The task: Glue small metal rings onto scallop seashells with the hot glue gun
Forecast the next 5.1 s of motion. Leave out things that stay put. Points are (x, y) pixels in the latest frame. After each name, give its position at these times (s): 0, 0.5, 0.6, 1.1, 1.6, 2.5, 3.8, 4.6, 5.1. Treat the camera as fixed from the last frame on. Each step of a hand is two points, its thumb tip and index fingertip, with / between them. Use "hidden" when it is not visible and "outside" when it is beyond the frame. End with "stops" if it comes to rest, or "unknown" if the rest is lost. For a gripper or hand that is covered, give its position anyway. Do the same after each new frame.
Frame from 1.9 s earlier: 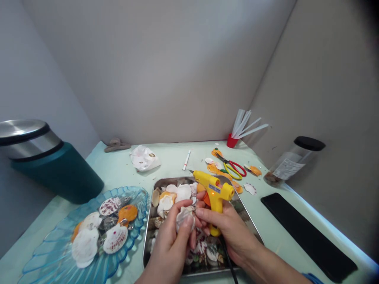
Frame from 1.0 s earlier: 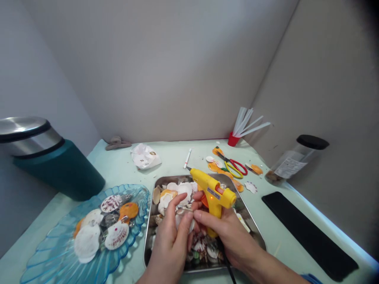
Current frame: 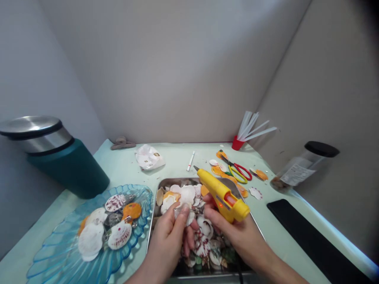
yellow hot glue gun: (222, 197) (215, 211) (215, 211) (214, 213) (213, 216) stops
small white scallop shell: (185, 215) (172, 204) (172, 204) (173, 206) (175, 209) (175, 207) hidden (174, 207) (175, 207)
metal safety pin: (186, 205) (174, 197) (174, 196) (174, 198) (176, 202) (175, 202) hidden (174, 200) (175, 200)
left hand: (190, 205)/(193, 221) (178, 197)/(182, 211) (177, 197)/(182, 210) (179, 198)/(183, 211) (181, 202)/(184, 214) (181, 203)/(185, 210) unknown
right hand: (206, 211)/(205, 201) (208, 233)/(203, 223) (208, 234)/(203, 224) (206, 234)/(204, 224) (205, 236)/(204, 230) (205, 233)/(204, 228) (203, 232)/(208, 233) (203, 234)/(204, 233) (202, 234)/(205, 235)

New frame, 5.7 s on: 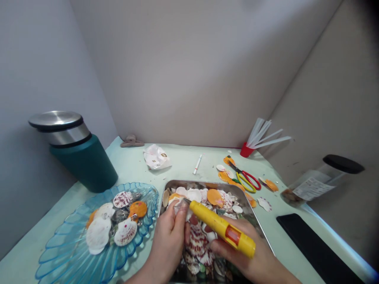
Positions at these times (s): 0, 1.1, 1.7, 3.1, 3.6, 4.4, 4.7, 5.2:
small white scallop shell: (182, 211) (181, 210) (188, 214) (192, 219) (192, 219) (192, 216) (194, 219) (196, 220)
metal safety pin: (182, 204) (183, 202) (192, 207) (195, 210) (195, 209) (194, 206) (194, 208) (194, 210)
left hand: (188, 205)/(188, 220) (187, 203)/(191, 218) (194, 207)/(196, 221) (200, 214)/(199, 235) (200, 213)/(198, 231) (197, 210)/(198, 230) (201, 216)/(202, 235) (205, 220)/(204, 239)
right hand: (210, 242)/(210, 241) (231, 234)/(227, 221) (204, 213)/(206, 215) (204, 211)/(213, 228) (204, 212)/(215, 229) (206, 210)/(198, 204) (208, 211)/(198, 207) (208, 212)/(200, 210)

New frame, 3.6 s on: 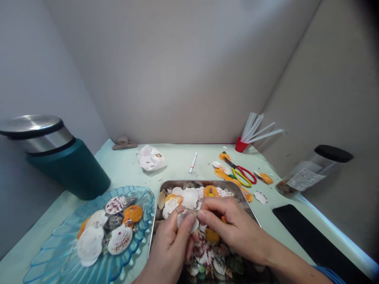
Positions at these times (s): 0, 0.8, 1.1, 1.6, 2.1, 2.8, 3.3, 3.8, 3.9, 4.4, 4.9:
left hand: (195, 214)/(195, 232) (192, 211)/(195, 232) (197, 217)/(199, 237) (201, 221)/(201, 240) (199, 219)/(200, 235) (187, 208)/(193, 227) (188, 209)/(192, 224) (188, 208)/(192, 227) (189, 210)/(194, 226) (197, 217)/(195, 243) unknown
right hand: (199, 213)/(211, 230) (202, 210)/(193, 205) (204, 212)/(193, 209) (204, 213)/(195, 211) (202, 212)/(193, 210) (201, 210)/(195, 211) (202, 211)/(195, 214) (201, 211)/(194, 206) (201, 211)/(192, 206) (203, 213)/(193, 210) (203, 214)/(194, 212)

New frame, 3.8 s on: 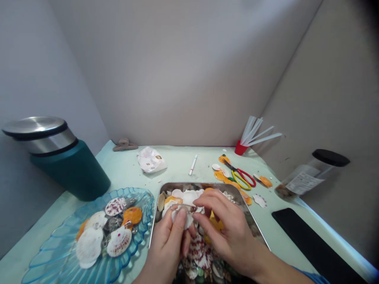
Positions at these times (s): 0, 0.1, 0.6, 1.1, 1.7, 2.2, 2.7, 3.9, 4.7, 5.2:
yellow hot glue gun: (215, 223) (215, 223) (215, 223) (214, 225) (213, 226) (236, 202) (221, 216) (214, 228) (216, 225) (218, 231)
small white scallop shell: (183, 219) (184, 219) (188, 222) (189, 223) (182, 214) (178, 212) (178, 210) (182, 215) stops
metal safety pin: (186, 207) (186, 208) (188, 213) (189, 217) (184, 205) (180, 203) (179, 200) (180, 207) stops
left hand: (187, 210)/(192, 229) (189, 212)/(193, 229) (196, 219)/(194, 245) unknown
right hand: (201, 213)/(194, 208) (201, 214)/(192, 207) (202, 215)/(192, 212) (202, 216)/(194, 214) (221, 230)/(223, 224) (242, 214)/(232, 210) (216, 237)/(212, 230) (211, 242)/(207, 236) (213, 238)/(214, 241) (212, 242)/(210, 241)

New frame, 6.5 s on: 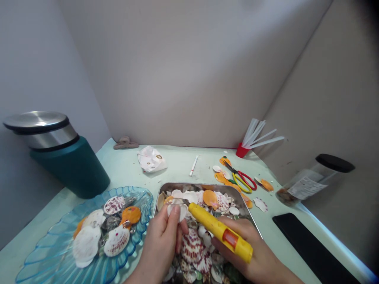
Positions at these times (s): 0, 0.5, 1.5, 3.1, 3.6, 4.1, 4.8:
yellow hot glue gun: (217, 229) (218, 233) (217, 233) (218, 232) (218, 230) (220, 224) (211, 240)
small white scallop shell: (177, 211) (183, 218) (179, 214) hidden (181, 213) stops
metal safety pin: (179, 202) (182, 209) (180, 204) hidden (181, 205) stops
left hand: (180, 204)/(185, 228) (187, 211)/(187, 234) (184, 207)/(183, 231) unknown
right hand: (214, 239)/(212, 240) (215, 242)/(213, 244) (215, 244)/(210, 242) (215, 239)/(211, 241) (215, 241)/(211, 240) (236, 239)/(226, 223) (191, 207)/(184, 204)

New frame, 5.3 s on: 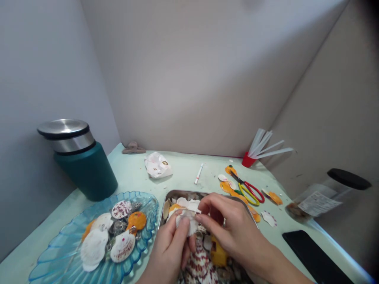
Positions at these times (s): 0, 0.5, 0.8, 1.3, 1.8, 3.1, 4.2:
small white scallop shell: (187, 223) (191, 230) (191, 233) (192, 239) (196, 257) (190, 230) (194, 236)
metal safety pin: (190, 212) (194, 220) (193, 224) (194, 226) (201, 253) (191, 219) (189, 223)
left hand: (191, 216)/(194, 237) (201, 229)/(203, 230) (198, 229)/(203, 239) (198, 229)/(203, 268) (202, 256)/(209, 255) (200, 225)/(203, 254) (205, 232)/(204, 265)
right hand: (201, 216)/(203, 220) (202, 218)/(208, 230) (201, 222)/(209, 234) (202, 222)/(212, 234) (206, 243)/(213, 251) (202, 222)/(190, 218) (200, 223)/(190, 224)

